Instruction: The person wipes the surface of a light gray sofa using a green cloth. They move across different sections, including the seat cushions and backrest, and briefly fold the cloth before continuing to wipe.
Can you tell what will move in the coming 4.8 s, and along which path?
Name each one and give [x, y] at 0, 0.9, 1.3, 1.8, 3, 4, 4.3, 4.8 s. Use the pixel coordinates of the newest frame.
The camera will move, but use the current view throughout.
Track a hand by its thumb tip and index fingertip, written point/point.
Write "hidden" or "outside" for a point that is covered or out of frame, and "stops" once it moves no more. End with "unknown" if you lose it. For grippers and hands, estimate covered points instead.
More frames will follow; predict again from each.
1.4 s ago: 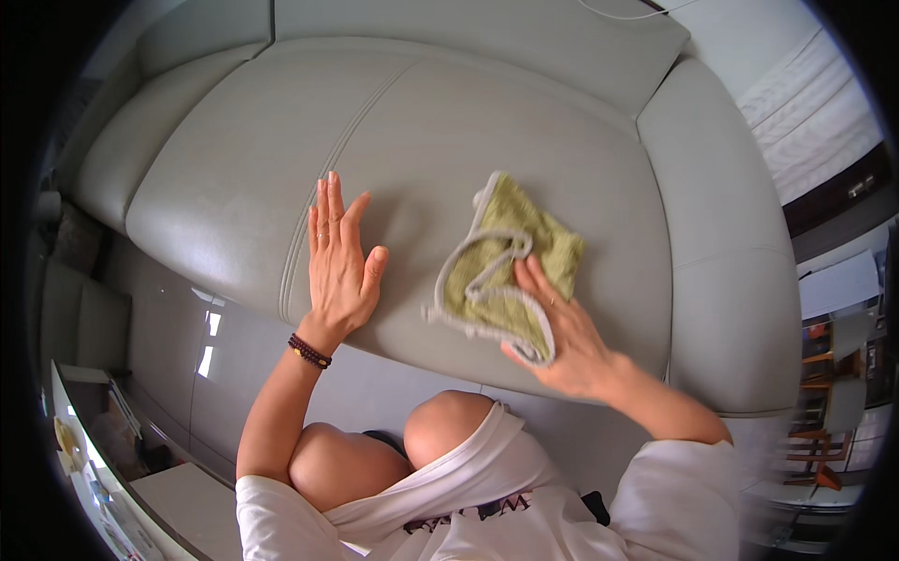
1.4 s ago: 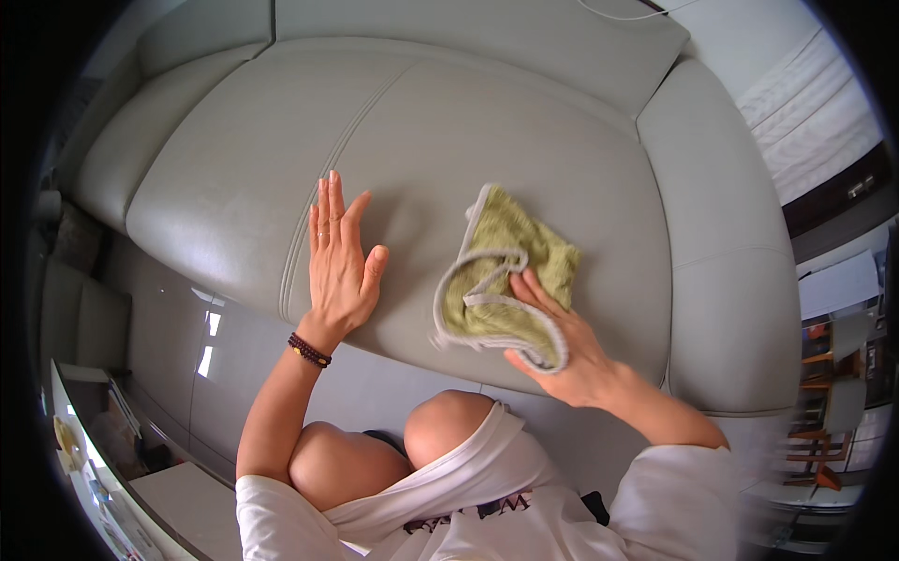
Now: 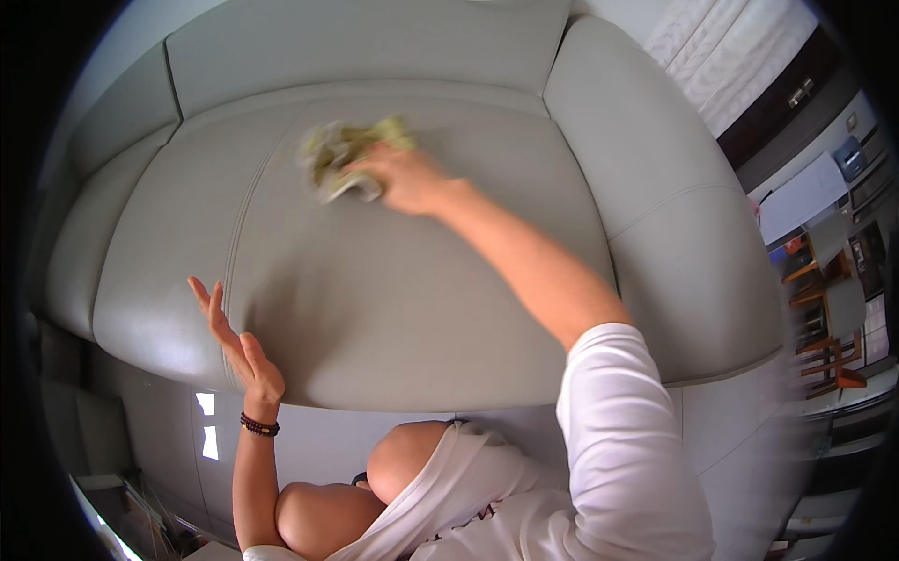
green cloth: [351, 154] [588, 260] [621, 280] [736, 113] [621, 317] [427, 160] [532, 139] [162, 312]
right hand: [374, 191]/[347, 172] [582, 305]/[581, 268] [663, 291]/[629, 276] [709, 133]/[709, 100] [596, 345]/[621, 307] [449, 189]/[444, 154] [498, 141]/[518, 136] [186, 373]/[168, 336]

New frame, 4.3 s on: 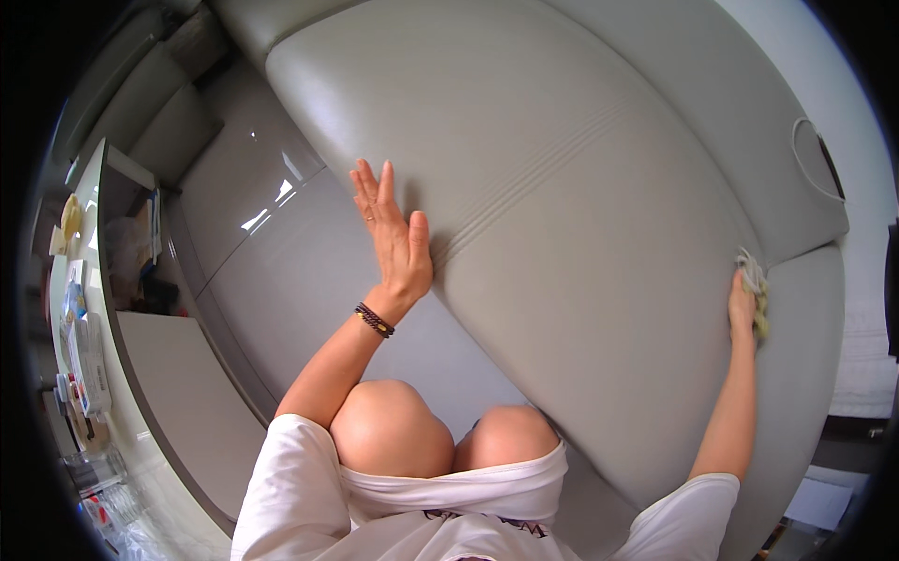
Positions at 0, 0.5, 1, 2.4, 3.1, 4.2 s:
green cloth: [754, 292] [396, 101] [365, 237] [625, 283] [608, 275] [603, 276]
left hand: [423, 212]/[388, 163] [343, 220]/[331, 182] [289, 288]/[335, 235] [575, 311]/[589, 276] [576, 258]/[576, 245] [592, 256]/[576, 243]
right hand: [739, 270]/[746, 276] [360, 176]/[373, 125] [390, 145]/[338, 187] [706, 296]/[707, 279] [661, 340]/[666, 317] [601, 358]/[623, 338]

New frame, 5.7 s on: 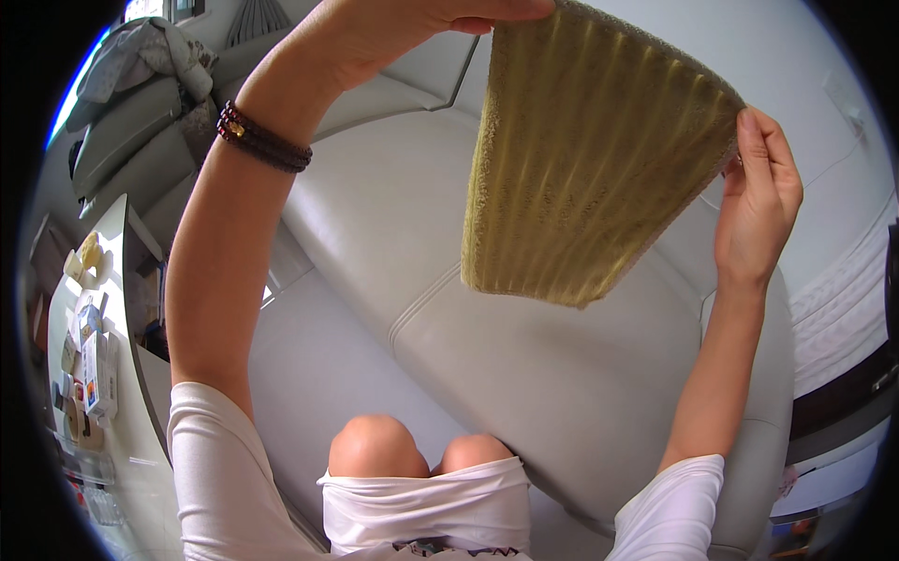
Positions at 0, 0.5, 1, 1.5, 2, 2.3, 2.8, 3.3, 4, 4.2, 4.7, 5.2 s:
green cloth: [583, 157] [546, 202] [546, 252] [533, 300] [525, 293] [521, 288] [523, 291] [517, 316] [512, 292] [527, 294] [684, 294] [718, 330]
left hand: [554, 1]/[546, 0] [517, 60]/[512, 50] [497, 286]/[506, 269] [499, 254]/[492, 229] [484, 291]/[462, 270] [471, 306]/[456, 310] [488, 297]/[476, 301] [528, 267]/[517, 219] [485, 275]/[483, 247] [503, 273]/[496, 244] [484, 290]/[470, 246] [452, 273]/[453, 223]
right hand: [747, 122]/[729, 103] [657, 107]/[661, 85] [633, 317]/[630, 311] [595, 274]/[593, 269] [628, 285]/[682, 258] [504, 328]/[523, 282] [486, 327]/[517, 270] [578, 272]/[537, 264] [563, 289]/[522, 291] [594, 291]/[552, 272] [709, 300]/[702, 279] [708, 306]/[709, 317]

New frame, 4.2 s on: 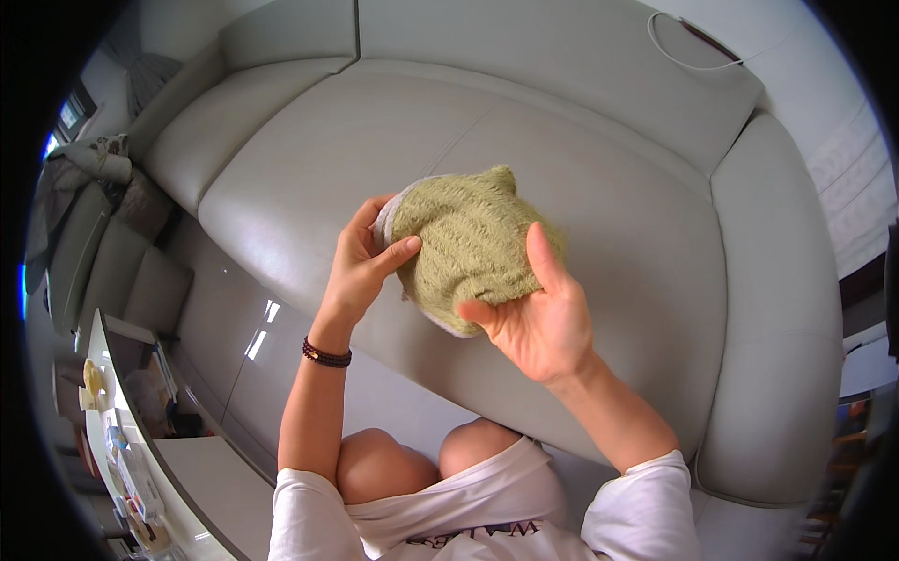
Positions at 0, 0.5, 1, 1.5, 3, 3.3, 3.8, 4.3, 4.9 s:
green cloth: [466, 247] [688, 179] [737, 211] [599, 124] [495, 120] [298, 244] [574, 168] [597, 178] [585, 183]
left hand: [422, 235]/[409, 198] [416, 258]/[378, 213] [370, 253]/[345, 198] [354, 261]/[331, 220] [307, 268]/[297, 238] [315, 315]/[284, 287] [356, 305]/[339, 276] [428, 238]/[439, 218] [435, 221]/[435, 224]
right hand: [544, 224]/[473, 217] [723, 185]/[705, 157] [719, 185]/[724, 197] [574, 119]/[589, 128] [458, 139]/[483, 143] [335, 273]/[298, 272] [585, 179]/[578, 158] [631, 184]/[612, 172] [609, 183]/[593, 166]

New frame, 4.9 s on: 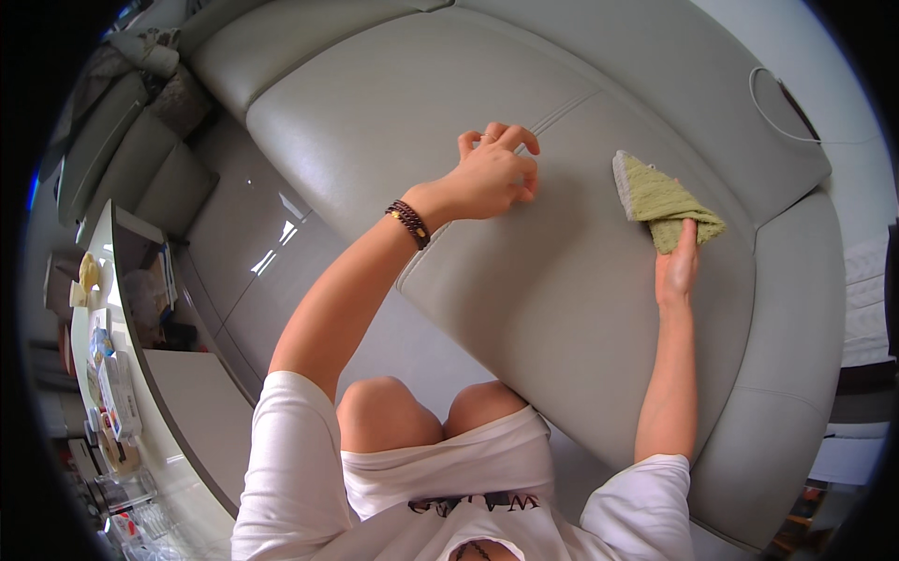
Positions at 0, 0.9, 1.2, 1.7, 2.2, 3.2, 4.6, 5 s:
green cloth: [663, 201] [639, 204] [714, 193] [760, 294] [760, 270] [715, 241] [554, 124] [553, 132]
left hand: [521, 190]/[520, 193] [491, 182]/[492, 182] [452, 185]/[451, 181] [412, 208]/[416, 214] [363, 249]/[371, 246] [377, 265]/[387, 256] [388, 267]/[398, 268] [378, 254]/[385, 260]
right hand: [692, 212]/[678, 190] [652, 220]/[638, 201] [756, 188]/[733, 188] [780, 285]/[774, 272] [794, 285]/[786, 265] [702, 266]/[715, 252] [561, 158]/[554, 130] [561, 166]/[552, 134]

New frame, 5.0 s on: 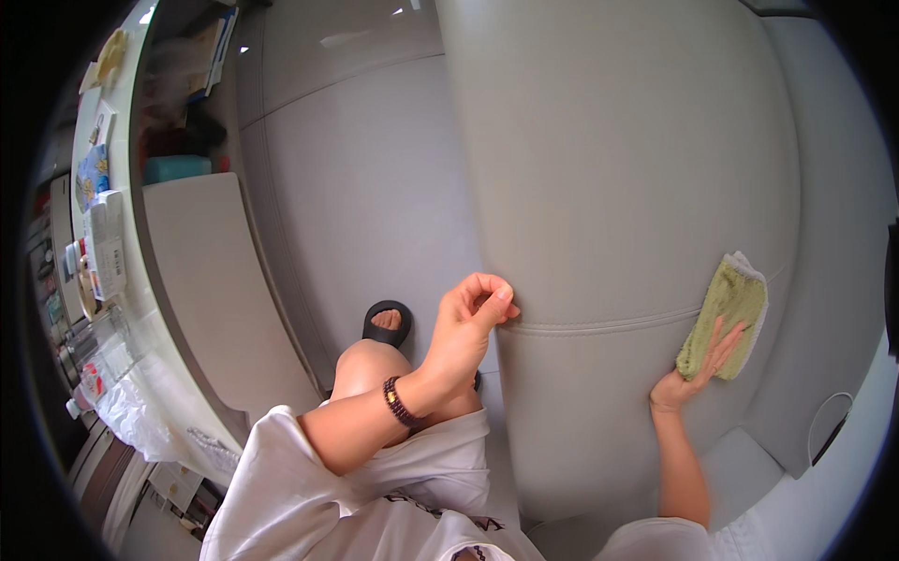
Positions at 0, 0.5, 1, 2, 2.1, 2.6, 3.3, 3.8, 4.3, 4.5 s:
green cloth: [725, 317] [723, 310] [659, 338] hidden hidden hidden hidden hidden hidden hidden
left hand: [508, 289]/[509, 297] [444, 346]/[448, 354] [170, 445]/[191, 448] unknown
right hand: [697, 346]/[723, 315] [692, 332]/[714, 302] [720, 364]/[684, 345] unknown

